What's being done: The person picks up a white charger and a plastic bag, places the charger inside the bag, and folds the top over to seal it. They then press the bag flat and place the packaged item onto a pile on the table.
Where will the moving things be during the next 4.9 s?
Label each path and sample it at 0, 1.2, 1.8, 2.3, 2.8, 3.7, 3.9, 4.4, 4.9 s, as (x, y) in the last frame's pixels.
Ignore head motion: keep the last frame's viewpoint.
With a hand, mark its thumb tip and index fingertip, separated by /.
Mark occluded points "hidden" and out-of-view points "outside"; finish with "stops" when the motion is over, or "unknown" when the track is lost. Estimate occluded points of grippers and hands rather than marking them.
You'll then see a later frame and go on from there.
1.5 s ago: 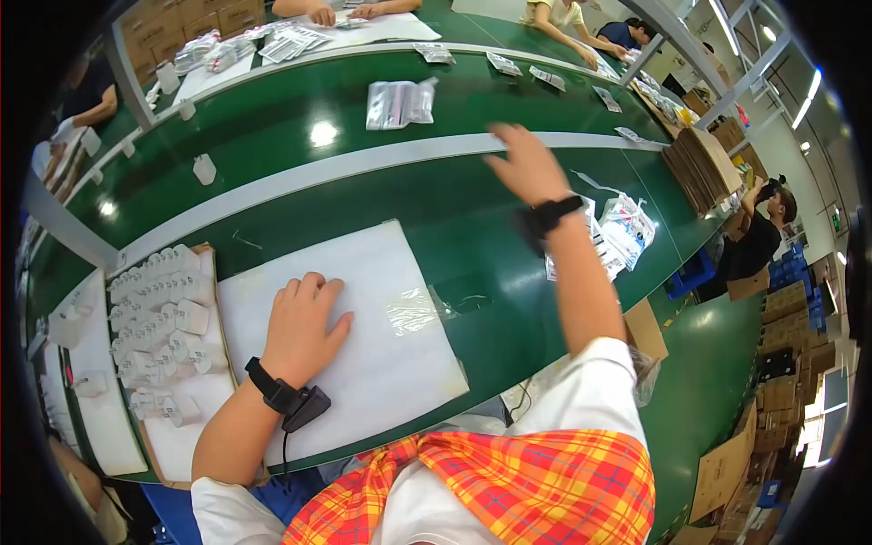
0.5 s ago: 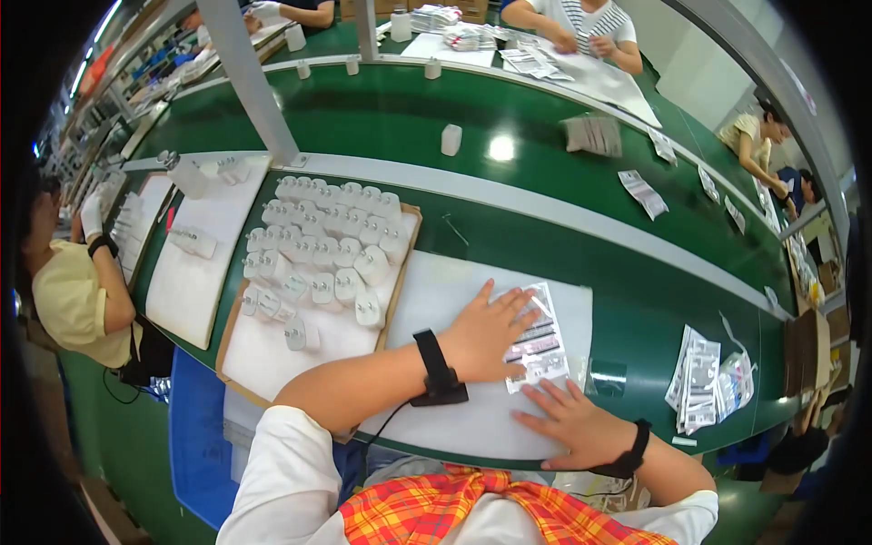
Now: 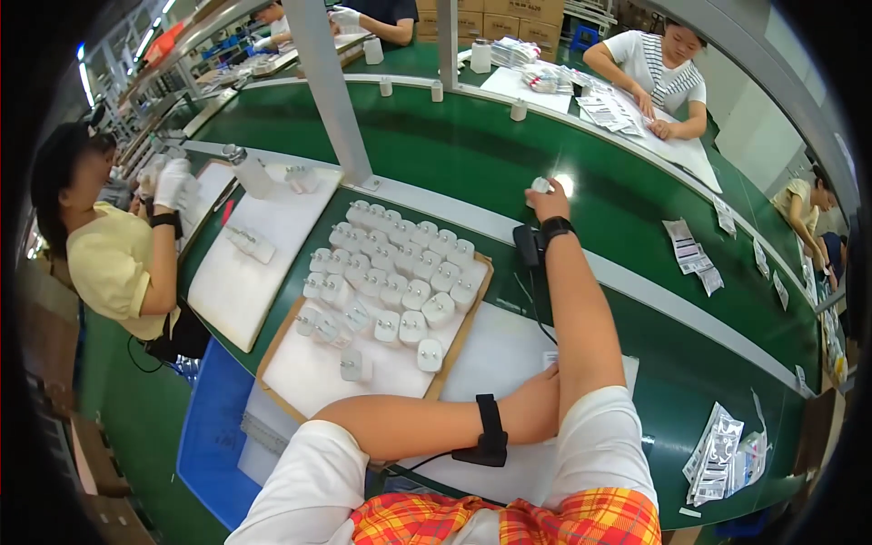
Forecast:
printed plastic bag: (550, 361) (571, 388) (593, 367) (585, 381) stops
white USB charger: (541, 188) hidden (573, 392) hidden hidden hidden hidden hidden hidden
left hand: (576, 415)/(597, 385) (544, 364)/(555, 343) (576, 357)/(575, 348) (544, 357)/(548, 360) (540, 379)/(563, 372) (538, 376)/(562, 368) (538, 383)/(560, 373) (553, 388)/(560, 380) (551, 393)/(553, 369)
right hand: (521, 187)/(543, 176) (569, 394)/(576, 379) (611, 374)/(609, 363) (603, 383)/(597, 369) (549, 405)/(550, 396) (554, 394)/(554, 393) (614, 439)/(615, 437) (640, 497)/(657, 472) (614, 380)/(632, 350)

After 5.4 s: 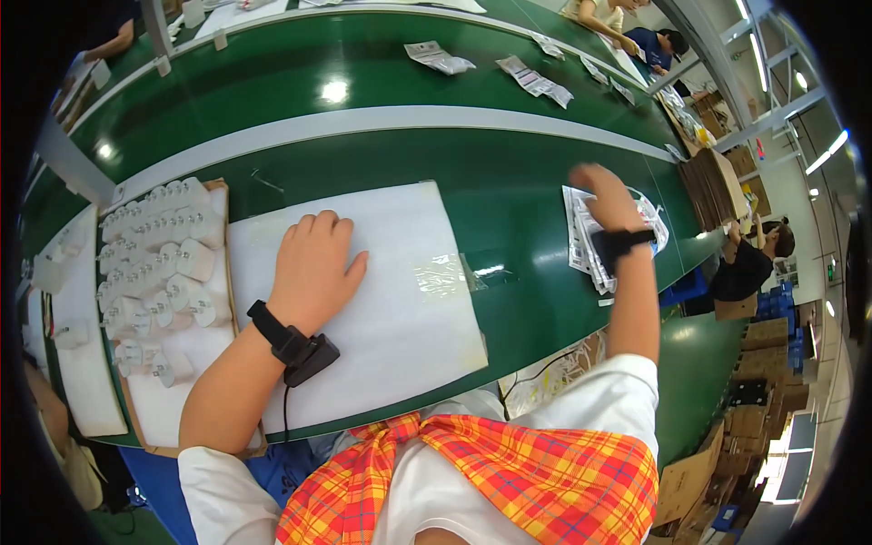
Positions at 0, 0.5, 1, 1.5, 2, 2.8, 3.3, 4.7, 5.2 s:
printed plastic bag: (586, 232) (528, 203) (396, 239) (384, 206) (408, 246) (372, 230) (377, 236) (412, 180) (414, 220)
white USB charger: (208, 309) (208, 309) (208, 309) (208, 307) (350, 201) (405, 268) hidden hidden hidden
left hand: (358, 255)/(346, 232) (361, 236)/(356, 201) (398, 265)/(399, 228) (394, 270)/(394, 229) (384, 269)/(387, 229) (393, 243)/(389, 206) (388, 250)/(385, 200) (375, 200)/(378, 196) (386, 256)/(399, 242)
right hand: (584, 197)/(574, 175) (533, 241)/(532, 226) (457, 317)/(414, 294) (236, 317)/(210, 275) (355, 212)/(327, 141) (407, 282)/(402, 238) (404, 261)/(402, 233) (433, 194)/(422, 194) (413, 266)/(405, 265)

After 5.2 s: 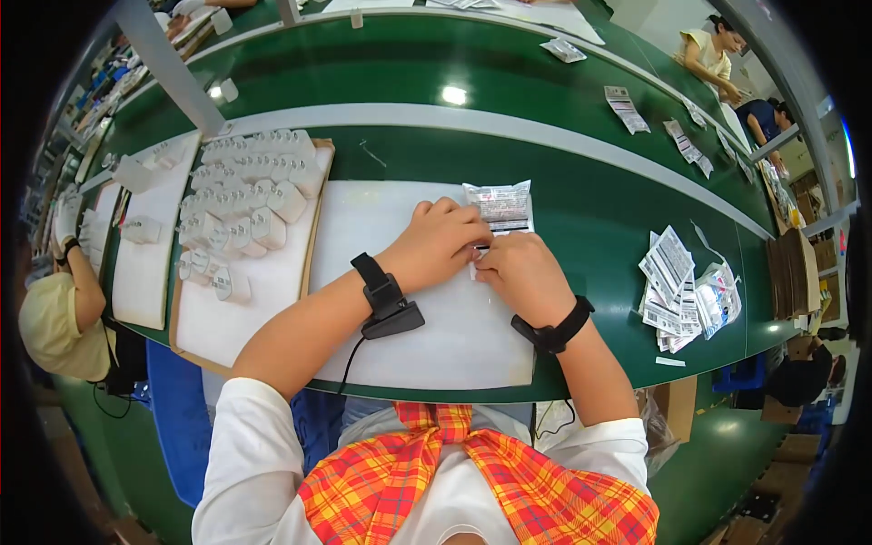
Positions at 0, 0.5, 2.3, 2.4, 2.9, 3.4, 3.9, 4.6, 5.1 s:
printed plastic bag: (500, 225) (502, 233) (544, 110) stops
printed plastic bag: hidden (666, 265) (642, 234) (538, 226) (467, 256) (466, 219) (474, 245) (464, 225) (466, 223)
white USB charger: (232, 285) (232, 285) (232, 285) (232, 285) (232, 285) (362, 251) (531, 218) (490, 277) (488, 263)
left hand: (466, 253)/(482, 244) (471, 253)/(487, 243) (474, 239)/(479, 204) (498, 235)/(507, 195) (490, 278)/(501, 230) (491, 265)/(493, 230) (484, 262)/(498, 224) (477, 235)/(481, 202) (468, 254)/(484, 208)
right hand: (489, 269)/(481, 267) (541, 296)/(538, 293) (630, 260)/(634, 245) (544, 254)/(536, 232) (522, 365)/(496, 344) (238, 298)/(233, 272) (507, 231)/(516, 185) (493, 278)/(506, 230) (499, 256)/(509, 237)

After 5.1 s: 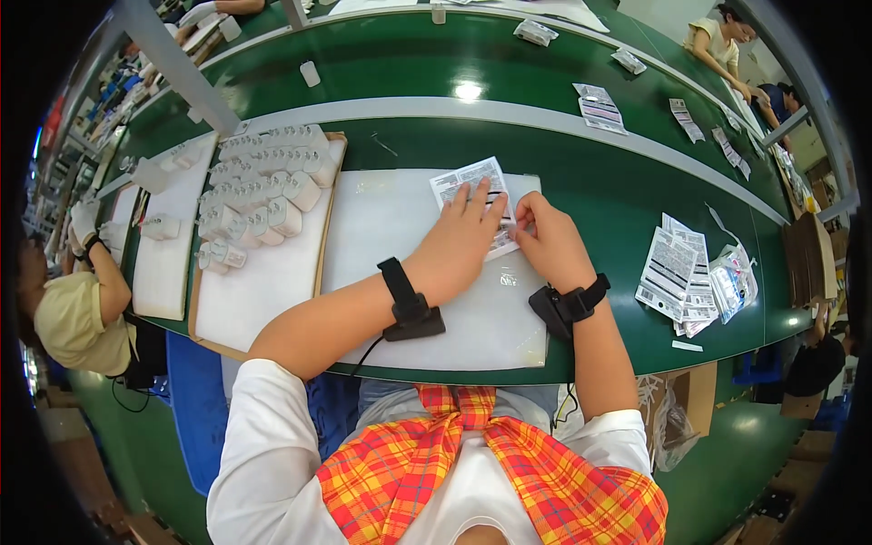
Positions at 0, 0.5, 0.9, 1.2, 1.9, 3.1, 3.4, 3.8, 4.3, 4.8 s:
printed plastic bag: (476, 204) (525, 196) (499, 186) (505, 187) (501, 225) (500, 233) (521, 133) (593, 75) stops
white USB charger: (500, 245) (497, 231) (495, 220) hidden hidden hidden hidden hidden hidden hidden
printed plastic bag: hidden hidden hidden hidden (672, 268) (672, 268) (672, 268) (665, 296) (454, 211) (469, 227)
left hand: (482, 239)/(496, 193) (505, 226)/(515, 183) (485, 184)/(489, 183) (469, 206)/(479, 196) (469, 254)/(491, 243) (471, 262)/(467, 232) (468, 225)/(472, 197) (467, 228)/(479, 201) (486, 230)/(494, 195) (482, 259)/(490, 219)
right hand: (513, 240)/(522, 221) (569, 198)/(565, 185) (526, 197)/(516, 205) (541, 198)/(527, 200) (485, 271)/(479, 266) (538, 241)/(538, 192) (555, 157)/(560, 113) (661, 302)/(663, 283) (478, 248)/(463, 244) (496, 178)/(474, 152)

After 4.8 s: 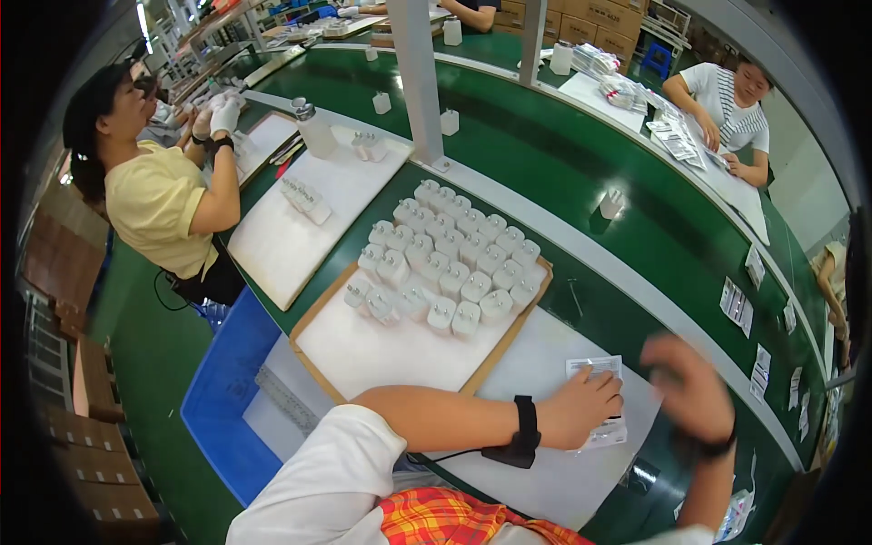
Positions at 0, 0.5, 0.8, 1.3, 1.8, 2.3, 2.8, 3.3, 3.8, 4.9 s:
printed plastic bag: (597, 401) (592, 403) (602, 365) (611, 363) (639, 390) (630, 381) (647, 419) (618, 436) (613, 440) (622, 435)
white USB charger: (612, 204) (624, 213) (668, 366) (619, 403) (611, 408) (601, 413) hidden hidden hidden hidden
left hand: (588, 427)/(613, 399) (579, 418)/(606, 400) (584, 380)/(611, 360) (603, 389)/(617, 358) (620, 400)/(638, 365) (624, 382)/(622, 370) (613, 401)/(619, 400) (575, 438)/(594, 435) (568, 441)/(592, 432) (570, 443)/(575, 430)
right hand: (649, 392)/(646, 356) (624, 208)/(637, 206) (660, 369)/(671, 332) (607, 405)/(629, 389) (644, 414)/(659, 392) (630, 398)/(623, 388) (654, 431)/(645, 422) (582, 461)/(583, 455) (647, 541)/(646, 541) (638, 443)/(668, 410)

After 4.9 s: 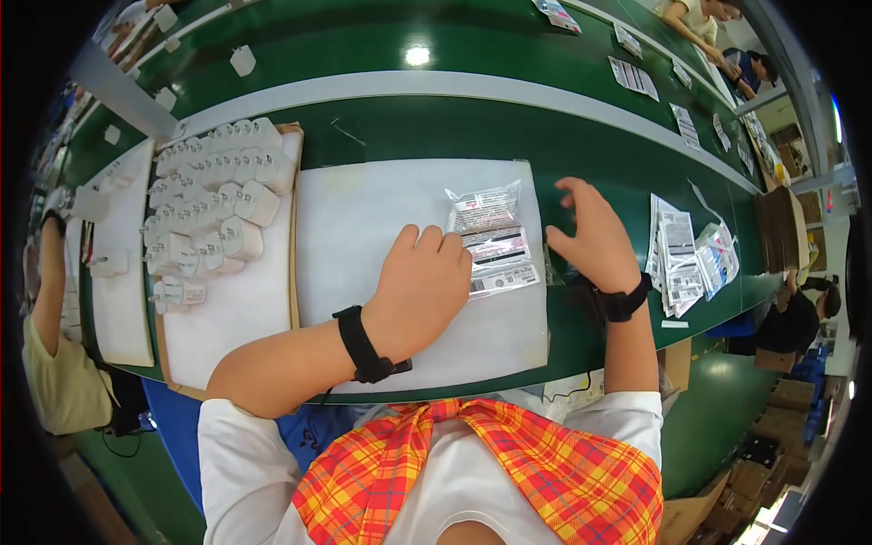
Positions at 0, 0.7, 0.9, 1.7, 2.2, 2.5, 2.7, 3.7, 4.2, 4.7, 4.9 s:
printed plastic bag: (492, 240) (517, 6) stops
printed plastic bag: hidden hidden (661, 239) (679, 255) (479, 212) (475, 200) (471, 197) (471, 204) (471, 208) (447, 197) (449, 193)
white USB charger: (243, 61) (243, 61) (243, 61) (243, 61) (243, 61) (243, 61) (243, 61) (321, 41) (419, 88) (479, 279) (473, 275)
left hand: (458, 284)/(450, 267) (454, 270)/(432, 252) (450, 267)/(425, 251) (467, 250)/(450, 232) (468, 220)/(464, 191) (494, 233)/(500, 202) (482, 216)/(479, 192) (469, 248)/(473, 204) (458, 230)/(472, 199) (452, 218)/(465, 178) (449, 212)/(459, 175)
right hand: (538, 237)/(547, 185) (663, 202)/(670, 172) (675, 268)/(671, 248) (690, 276)/(690, 259) (503, 244)/(493, 230) (490, 241)/(477, 231) (484, 234)/(465, 227) (310, 58)/(338, 23) (435, 119)/(430, 76) (486, 268)/(472, 221) (475, 277)/(472, 223)

